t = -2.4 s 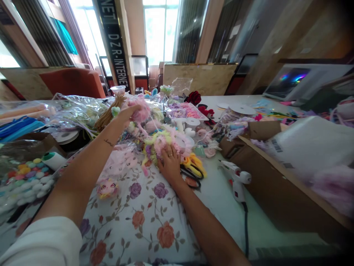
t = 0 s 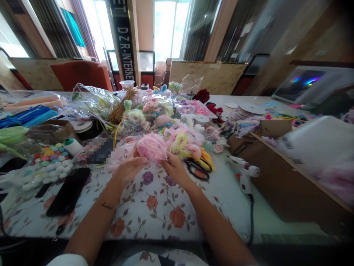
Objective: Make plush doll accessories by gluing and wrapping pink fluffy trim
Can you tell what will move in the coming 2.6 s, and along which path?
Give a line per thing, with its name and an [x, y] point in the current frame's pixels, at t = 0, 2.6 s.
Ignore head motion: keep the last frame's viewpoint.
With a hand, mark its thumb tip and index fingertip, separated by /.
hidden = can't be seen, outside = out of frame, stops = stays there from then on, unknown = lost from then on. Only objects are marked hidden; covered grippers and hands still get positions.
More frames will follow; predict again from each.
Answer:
bright pink yarn ball: [152, 148] [149, 133]
left hand: [148, 158]/[146, 139] [149, 140]/[142, 119]
right hand: [159, 158]/[157, 160] [167, 153]/[169, 127]

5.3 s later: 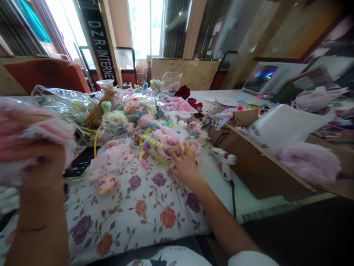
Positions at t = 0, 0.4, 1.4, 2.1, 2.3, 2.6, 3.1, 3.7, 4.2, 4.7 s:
bright pink yarn ball: hidden [110, 127] hidden [133, 115] [140, 130] [144, 149] [140, 144] [136, 144] stops
pale pink fluffy yarn ball: [147, 120] [147, 120] [147, 120] [147, 120] [147, 120] [147, 120] [142, 119] [142, 114] [180, 81] [158, 155]
tangle of pink and yellow-green trim: [162, 145] [163, 142] [164, 141] [163, 141] [163, 141] [161, 138] stops
right hand: [167, 167]/[168, 146] [167, 153]/[166, 143] [168, 144]/[171, 135] [142, 174]/[138, 165] [152, 156]/[149, 154] [159, 147]/[154, 146] [144, 121]/[145, 117] [143, 120]/[147, 111] [188, 84]/[179, 80] [164, 155]/[152, 148]

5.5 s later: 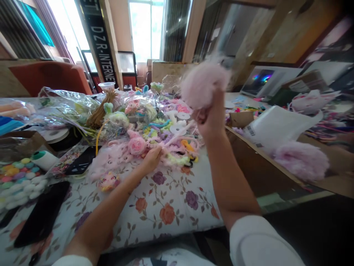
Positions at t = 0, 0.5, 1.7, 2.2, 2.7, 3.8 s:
pale pink fluffy yarn ball: [204, 86] [180, 125] [185, 155] [178, 182] [163, 146] [185, 146]
tangle of pink and yellow-green trim: [173, 146] [167, 139] stops
left hand: [163, 150]/[161, 156] [156, 138]/[157, 146] [135, 164]/[140, 164] [143, 195]/[148, 198] [140, 190]/[144, 190] [134, 198]/[144, 199]
right hand: [215, 82]/[208, 98] [182, 129]/[177, 131] [190, 146]/[179, 148] [174, 167]/[173, 167] [166, 141]/[165, 147] [191, 141]/[185, 143]

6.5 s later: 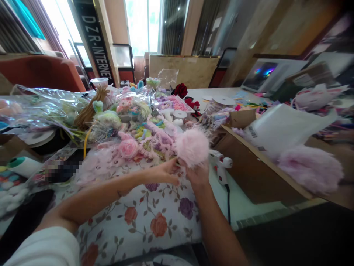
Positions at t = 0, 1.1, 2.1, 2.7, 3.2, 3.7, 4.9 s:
bright pink yarn ball: [128, 148] [128, 148] [113, 145] [85, 170] [111, 165] [110, 166] hidden
pale pink fluffy yarn ball: [192, 147] [157, 173] [164, 163] stops
left hand: [182, 187]/[191, 162] [119, 183]/[124, 182] [116, 146]/[112, 134] [74, 182]/[95, 158] [103, 173]/[117, 157] [104, 172]/[116, 157] unknown
right hand: [196, 148]/[186, 147] [161, 164]/[161, 167] [171, 154]/[174, 151] [129, 157]/[118, 146] [135, 153]/[132, 156] [141, 145]/[138, 144] [130, 148]/[129, 146]

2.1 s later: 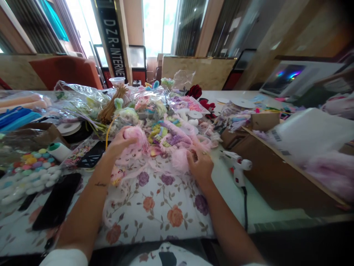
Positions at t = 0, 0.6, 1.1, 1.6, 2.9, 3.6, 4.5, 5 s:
bright pink yarn ball: [134, 139] [113, 158] [131, 157] [131, 157] hidden [131, 156] [129, 155] [142, 139]
left hand: [138, 140]/[134, 128] [106, 167]/[122, 148] [127, 163]/[138, 151] [127, 162]/[136, 150] unknown
right hand: [189, 152]/[191, 149] [149, 151]/[140, 140] [153, 149]/[150, 151] [157, 141]/[154, 141] [147, 144]/[145, 142] [143, 133]/[142, 133] [175, 93]/[169, 104] [187, 150]/[181, 164]

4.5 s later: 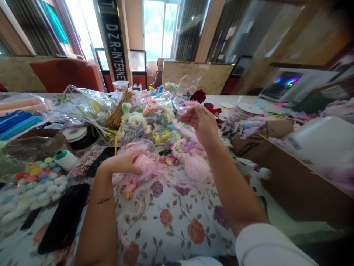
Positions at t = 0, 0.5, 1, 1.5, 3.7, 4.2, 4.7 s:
bright pink yarn ball: [143, 164] [156, 147] [158, 149] stops
peach yarn bundle: [149, 108] [149, 108] [149, 108] [149, 108] [149, 108] [150, 94] [151, 98]
left hand: [141, 171]/[149, 155] [158, 155]/[159, 136] [162, 144]/[164, 132] [166, 126]/[164, 123] [169, 109]/[166, 110] [158, 101]/[158, 103] [156, 107]/[156, 105]
right hand: [197, 100]/[189, 111] [217, 163]/[208, 178] [187, 179]/[182, 192] [187, 179]/[189, 194] [186, 176]/[190, 190] stops

